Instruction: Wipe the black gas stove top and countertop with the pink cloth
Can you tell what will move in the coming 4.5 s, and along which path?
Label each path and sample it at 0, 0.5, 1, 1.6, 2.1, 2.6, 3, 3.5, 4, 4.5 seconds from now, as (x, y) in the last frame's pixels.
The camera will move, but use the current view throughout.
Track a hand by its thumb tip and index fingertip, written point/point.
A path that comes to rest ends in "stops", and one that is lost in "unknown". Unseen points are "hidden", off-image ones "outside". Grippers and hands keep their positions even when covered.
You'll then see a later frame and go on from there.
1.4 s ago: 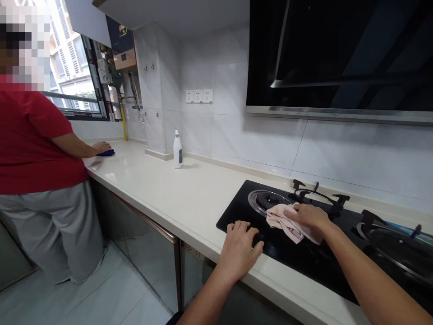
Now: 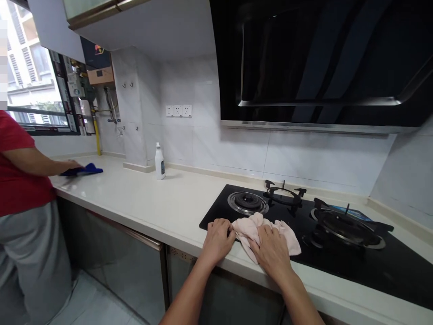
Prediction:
right hand: (252, 240)/(257, 234) (253, 245)/(257, 240) stops

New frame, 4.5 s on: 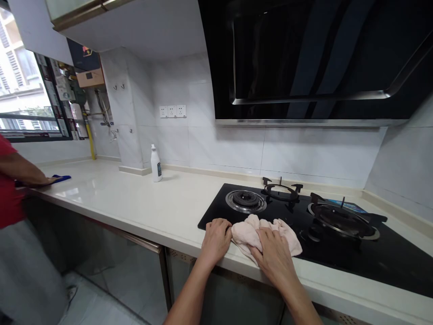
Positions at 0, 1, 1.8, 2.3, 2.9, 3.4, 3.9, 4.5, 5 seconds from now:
pink cloth: (265, 237) (265, 237) (265, 238) (265, 238) (265, 238) (265, 238) (265, 238) (264, 235) (289, 258)
right hand: (254, 244)/(255, 235) (255, 244)/(255, 236) (255, 244)/(256, 234) (255, 245)/(256, 235) (255, 245)/(256, 236) (255, 245)/(256, 236) (255, 245)/(256, 236) (252, 236)/(253, 228) (283, 263)/(278, 248)

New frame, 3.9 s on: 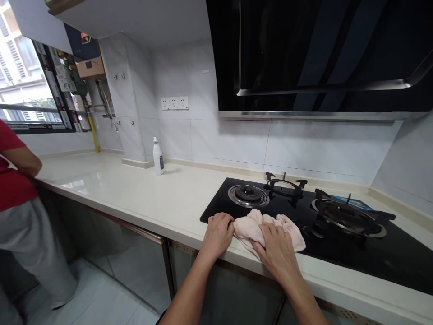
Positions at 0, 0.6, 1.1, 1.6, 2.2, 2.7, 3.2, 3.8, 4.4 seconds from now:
pink cloth: (267, 233) (266, 229) (290, 252) (363, 271) (255, 241) (258, 243) (260, 240) stops
left hand: (232, 223)/(235, 223) (231, 221)/(234, 223) (231, 223)/(233, 224) (232, 223)/(234, 224) (230, 218)/(233, 223) (230, 219)/(233, 223) (243, 224)/(246, 223) (277, 243)/(280, 235) (278, 249)/(283, 235)
right hand: (257, 239)/(258, 230) (254, 230)/(255, 222) (285, 257)/(279, 242) (339, 271)/(341, 257) (243, 247)/(243, 230) (294, 239)/(291, 234) (292, 242)/(290, 232) (294, 242)/(290, 232) (296, 244)/(290, 233)

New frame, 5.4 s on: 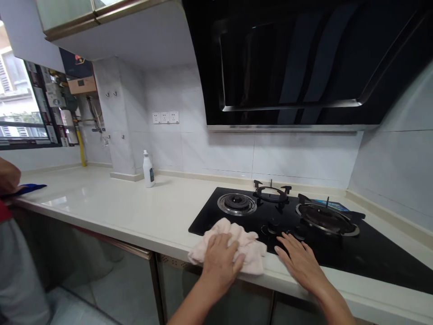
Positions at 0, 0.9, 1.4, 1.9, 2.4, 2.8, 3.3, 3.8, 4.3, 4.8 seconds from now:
pink cloth: (227, 247) (212, 238) (239, 241) (220, 223) (227, 215) (227, 213) (218, 215) (208, 214) (209, 206) (206, 200)
left hand: (241, 253)/(240, 246) (235, 241)/(233, 234) (258, 248)/(257, 233) (239, 223)/(237, 215) (246, 215)/(241, 206) (246, 213)/(241, 203) (233, 213)/(230, 205) (225, 210)/(221, 202) (224, 202)/(218, 196) (220, 196)/(214, 192)

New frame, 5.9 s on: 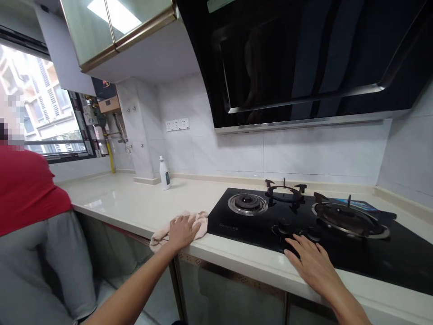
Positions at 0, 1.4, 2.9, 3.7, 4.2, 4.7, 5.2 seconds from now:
pink cloth: (179, 229) (193, 200) (194, 250) (216, 259) (158, 234) (196, 250) (264, 270)
left hand: (198, 224)/(196, 216) (205, 195)/(200, 193) (205, 251)/(209, 236) (228, 278)/(228, 249) (165, 230)/(166, 221) (206, 246)/(205, 232) (290, 292)/(276, 256)

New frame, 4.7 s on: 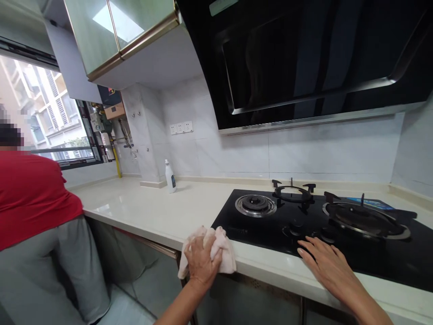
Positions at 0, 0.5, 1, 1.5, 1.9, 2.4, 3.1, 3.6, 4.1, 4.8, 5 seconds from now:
pink cloth: (206, 253) (277, 273) (225, 255) (206, 239) (247, 249) (275, 261) (245, 260) (224, 254) (252, 263) (284, 271) (283, 265)
left hand: (216, 249)/(215, 234) (308, 297)/(290, 258) (237, 259)/(235, 238) (220, 227)/(215, 222) (269, 245)/(260, 230) (303, 266)/(295, 248) (267, 273)/(257, 243) (239, 253)/(234, 238) (276, 263)/(266, 249) (313, 276)/(297, 250) (303, 260)/(295, 244)
right hand: (301, 255)/(299, 244) (306, 254)/(298, 245) (302, 253)/(299, 244) (299, 252)/(296, 242) (300, 253)/(297, 243) (305, 253)/(300, 246) (302, 253)/(299, 243) (300, 252)/(298, 243) (303, 254)/(298, 244) (311, 255)/(299, 246) (311, 258)/(298, 246)

